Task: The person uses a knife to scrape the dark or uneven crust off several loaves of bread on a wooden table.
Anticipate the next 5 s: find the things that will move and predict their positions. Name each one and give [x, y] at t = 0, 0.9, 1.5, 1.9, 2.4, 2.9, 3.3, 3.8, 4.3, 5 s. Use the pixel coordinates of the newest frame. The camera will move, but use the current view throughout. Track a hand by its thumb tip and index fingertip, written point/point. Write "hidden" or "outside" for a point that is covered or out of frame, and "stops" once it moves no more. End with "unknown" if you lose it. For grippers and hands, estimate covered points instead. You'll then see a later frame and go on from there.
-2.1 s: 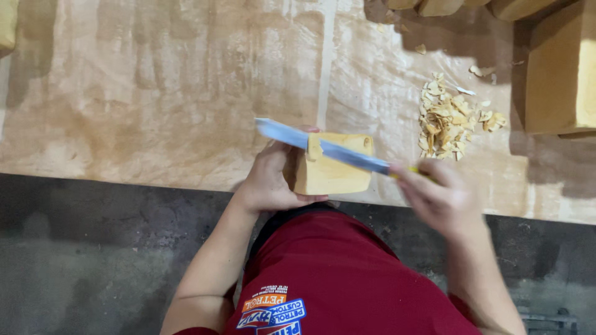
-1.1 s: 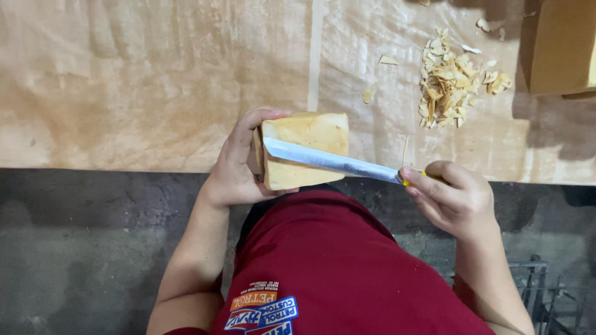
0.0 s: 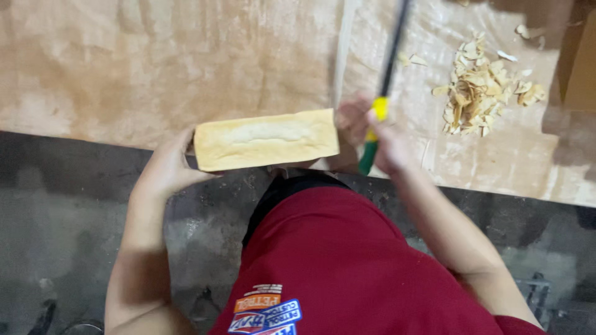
long knife with yellow-green handle: [386, 84] [361, 156] [393, 143] [437, 128] [442, 102] [374, 118] [384, 69] [398, 90] [418, 93] [418, 93]
golden bread loaf: [267, 140] [334, 144] [336, 153] [339, 154] [305, 141] [291, 144] [305, 120] [319, 115] [166, 48] [141, 31]
left hand: [224, 180]/[203, 117] [332, 186]/[320, 110] [332, 196]/[325, 123] [332, 188]/[321, 115] [340, 124]/[337, 82] [257, 180]/[222, 117] [277, 162]/[239, 108] [293, 160]/[285, 100] [191, 111]/[146, 62] [332, 156]/[357, 86]
right hand: [374, 114]/[364, 99] [388, 190]/[381, 171] [397, 178]/[392, 158] [435, 163]/[437, 147] [423, 149]/[428, 127] [385, 148]/[380, 135] [381, 95]/[375, 98] [400, 131]/[403, 109] outside [370, 158]/[378, 131]

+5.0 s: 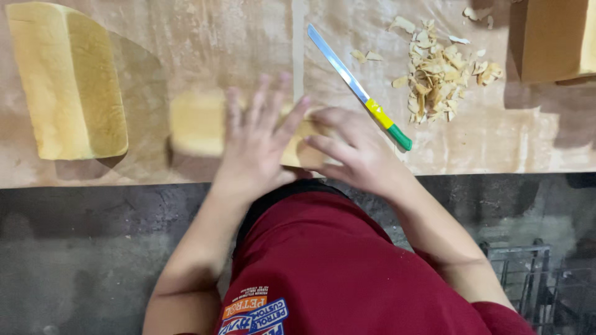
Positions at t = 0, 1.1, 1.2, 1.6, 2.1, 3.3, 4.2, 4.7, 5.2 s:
long knife with yellow-green handle: [360, 91] [364, 129] [362, 142] [309, 154] [403, 75] [425, 85] [411, 133] [379, 147] [377, 184]
golden bread loaf: [247, 128] [278, 139] [274, 139] [265, 138] [260, 147] [260, 148] [319, 146] [305, 140] [315, 127]
left hand: [298, 165]/[296, 97] [288, 175]/[253, 107] [283, 175]/[246, 106] [276, 178]/[237, 108] [304, 169]/[279, 102] [277, 183]/[245, 104] [316, 183]/[292, 108] [312, 179]/[277, 110] [320, 166]/[278, 107]
right hand: [332, 162]/[330, 136] [392, 151]/[384, 138] [397, 157]/[391, 142] [375, 165]/[364, 152] [371, 128]/[366, 110] [425, 107]/[429, 78] [435, 164]/[431, 146] [428, 163]/[421, 147] [408, 195]/[406, 179]

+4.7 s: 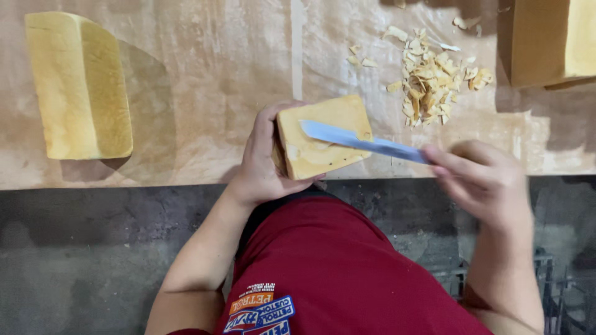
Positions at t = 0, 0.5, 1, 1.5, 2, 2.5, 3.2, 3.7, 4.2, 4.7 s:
long knife with yellow-green handle: [391, 149] [390, 184] [374, 177] [419, 158] [374, 116] [335, 125] [403, 92] [373, 157] [369, 159] [438, 156]
golden bread loaf: [322, 137] [338, 120] [353, 124] [346, 124] [273, 149] [269, 141] [273, 142] [275, 142] [275, 142] [297, 138]
left hand: [326, 176]/[297, 105] [334, 164]/[298, 103] [342, 167]/[309, 110] [336, 167]/[300, 104] [327, 145]/[309, 99] [299, 178]/[269, 113] [317, 126]/[315, 109] [315, 145]/[312, 114] [313, 144]/[313, 113] [308, 162]/[301, 139]
right hand: [439, 166]/[434, 150] [419, 196]/[419, 180] [412, 193]/[410, 177] [451, 183]/[454, 169] [400, 148]/[401, 131] [362, 147]/[358, 131] [389, 97]/[389, 85] [397, 182]/[394, 158] [392, 184]/[389, 160] [431, 169]/[434, 160]

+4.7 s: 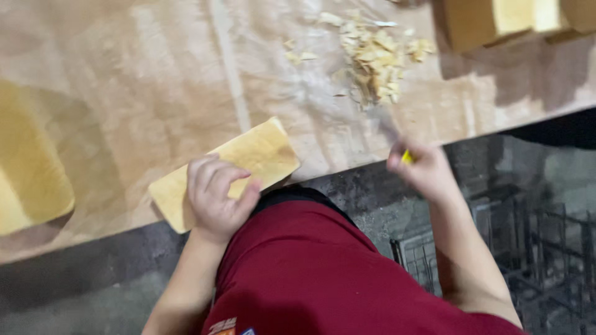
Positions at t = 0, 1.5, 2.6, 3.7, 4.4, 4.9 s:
long knife with yellow-green handle: [396, 140] [362, 91] [296, 164] [269, 119] [301, 114] [248, 102]
golden bread loaf: [226, 174] outside stops
golden bread loaf: [575, 17] [255, 158] [291, 160] [265, 165] [229, 145] [233, 156]
left hand: [262, 179]/[247, 159] [255, 196]/[198, 140] [292, 203]/[255, 147] [268, 195]/[229, 147] [258, 164]/[200, 132] [245, 181]/[164, 104]
right hand: [392, 155]/[393, 144] [385, 130]/[369, 107] [343, 172]/[319, 159] [304, 151]/[292, 120] [320, 151]/[320, 100] [268, 167]/[246, 119]

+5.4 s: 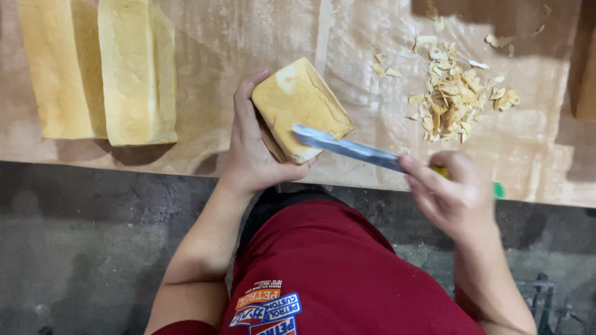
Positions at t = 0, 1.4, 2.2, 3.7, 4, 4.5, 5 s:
long knife with yellow-green handle: [386, 161] [461, 85] [414, 65] [402, 120] stops
golden bread loaf: [301, 112] [298, 123] [233, 137] [96, 85] stops
left hand: [312, 161]/[261, 79] [314, 168]/[253, 97] [193, 155]/[159, 138] [308, 137]/[319, 105] [380, 224]/[383, 161] [254, 229]/[256, 212] [252, 222]/[253, 219]
right hand: [402, 175]/[396, 156] [391, 105]/[389, 107] [392, 96]/[411, 78] [327, 187]/[323, 154] [413, 152]/[380, 103] [337, 205]/[329, 204] [280, 210]/[282, 206]

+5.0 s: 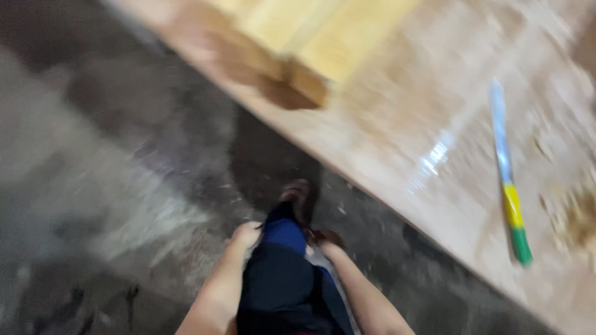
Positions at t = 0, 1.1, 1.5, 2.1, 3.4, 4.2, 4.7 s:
golden bread loaf: [223, 19] [223, 19] [223, 19] [223, 19] [223, 19] [223, 19] [352, 65]
golden bread loaf: [284, 23] [284, 23] [284, 23] [284, 23] [284, 23] [284, 23] [387, 99]
golden bread loaf: [349, 39] [349, 39] [349, 39] [349, 39] [349, 39] [513, 75] [538, 62]
left hand: [263, 226]/[262, 221] [256, 218]/[254, 217] [255, 229]/[255, 223] [259, 240]/[259, 237] [254, 262]/[252, 254] [387, 134]/[391, 46] [370, 136]/[385, 75]
right hand: [304, 233]/[303, 229] [287, 232]/[284, 228] [281, 236]/[274, 235] [280, 241]/[278, 241] [290, 254]/[291, 249] [517, 101]/[518, 74] [444, 123]/[499, 91]

